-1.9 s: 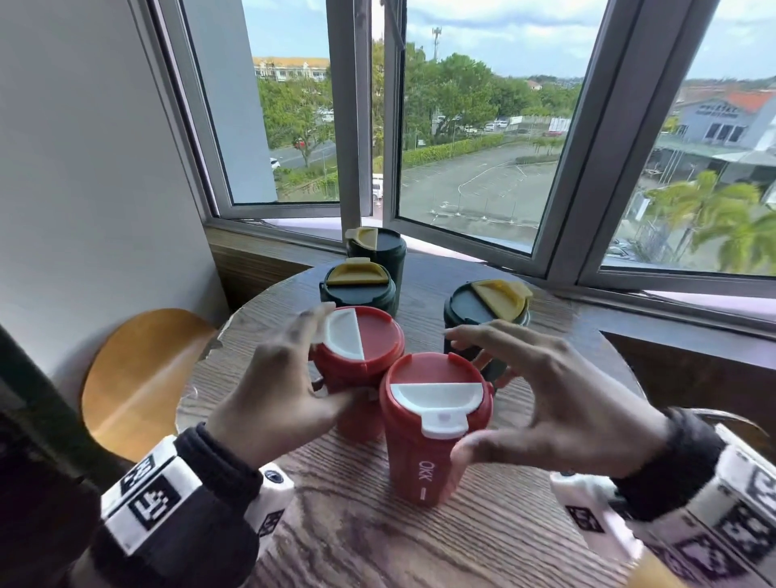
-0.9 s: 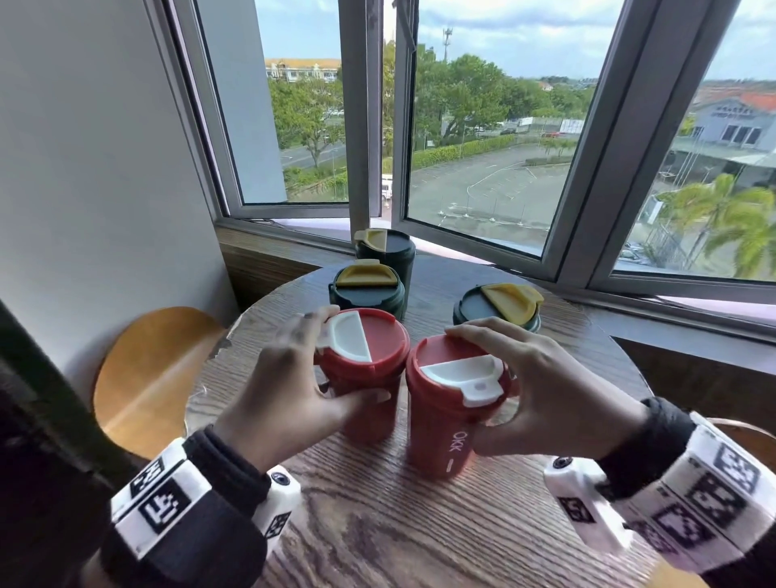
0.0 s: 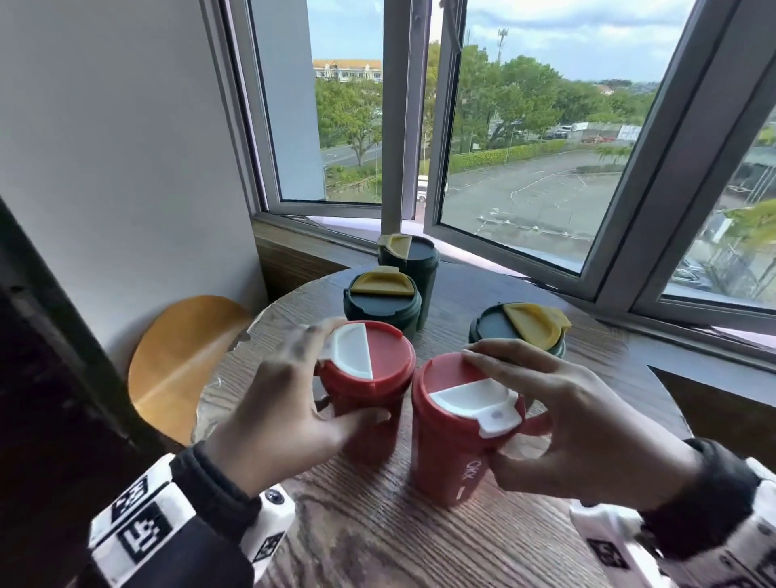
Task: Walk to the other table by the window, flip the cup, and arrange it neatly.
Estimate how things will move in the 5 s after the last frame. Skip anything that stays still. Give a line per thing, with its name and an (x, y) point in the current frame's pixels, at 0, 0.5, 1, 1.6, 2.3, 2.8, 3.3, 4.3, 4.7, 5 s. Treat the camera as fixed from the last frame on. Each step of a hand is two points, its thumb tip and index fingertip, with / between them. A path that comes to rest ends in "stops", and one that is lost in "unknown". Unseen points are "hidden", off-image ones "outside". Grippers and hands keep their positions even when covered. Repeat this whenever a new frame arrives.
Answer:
dark green cup with yellow lid flap: (382, 310) (382, 310) (382, 310) (395, 301) (467, 300) (467, 300) (456, 302) (450, 307) stops
dark green cup with yellow lid flap: (411, 269) (411, 269) (411, 269) (411, 269) (411, 269) (411, 269) (411, 269) (399, 274) (380, 286) (383, 298)
left hand: (392, 427)/(359, 317) (394, 427)/(359, 314) (395, 425)/(358, 313) (394, 424)/(355, 312) (388, 429)/(351, 314) (388, 429)/(348, 312) (388, 428)/(350, 313) (383, 427)/(345, 310) (382, 425)/(345, 310) (382, 425)/(350, 314)

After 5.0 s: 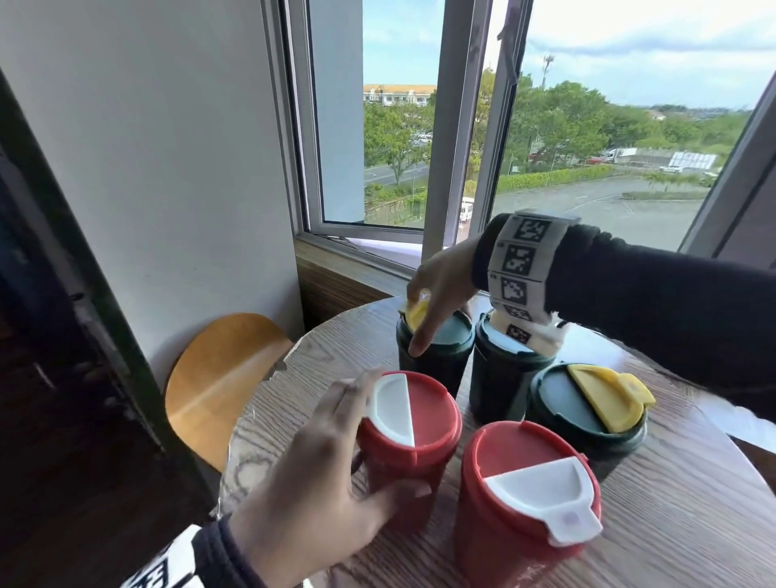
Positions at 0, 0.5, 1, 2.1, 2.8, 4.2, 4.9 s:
red cup with white lid flap: (521, 503) (521, 503) (521, 503) (521, 503) (521, 509) (535, 513) (535, 513)
red cup with white lid flap: (407, 444) (407, 444) (407, 444) (409, 443) (414, 441) (423, 446) (423, 446)
left hand: (434, 506)/(400, 368) (436, 503)/(398, 363) (435, 504)/(394, 360) (453, 506)/(413, 373) (455, 498)/(413, 364) (437, 352)/(401, 311) (421, 319)/(411, 305)
right hand: (410, 357)/(417, 313) (450, 377)/(395, 316) (448, 360)/(405, 285) (579, 454)/(555, 371) (566, 584)/(508, 426) (514, 348)/(512, 304) (514, 357)/(491, 298)

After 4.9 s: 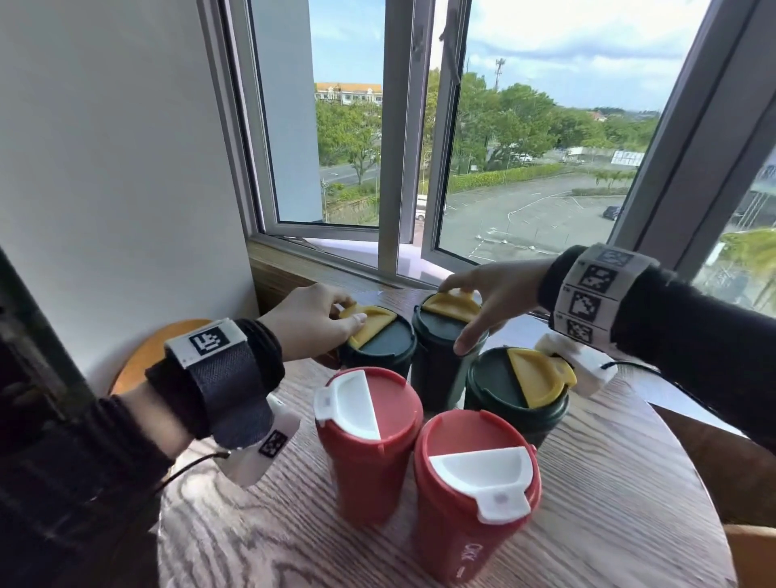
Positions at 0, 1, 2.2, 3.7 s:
dark green cup with yellow lid flap: (515, 400) (514, 402) (498, 385) (498, 385)
left hand: (366, 315)/(358, 302) (399, 473)/(381, 358) (414, 471)/(378, 364) (377, 489)/(356, 357)
right hand: (455, 346)/(435, 291) (540, 454)/(488, 357) (515, 575)/(466, 396) (503, 536)/(488, 409)

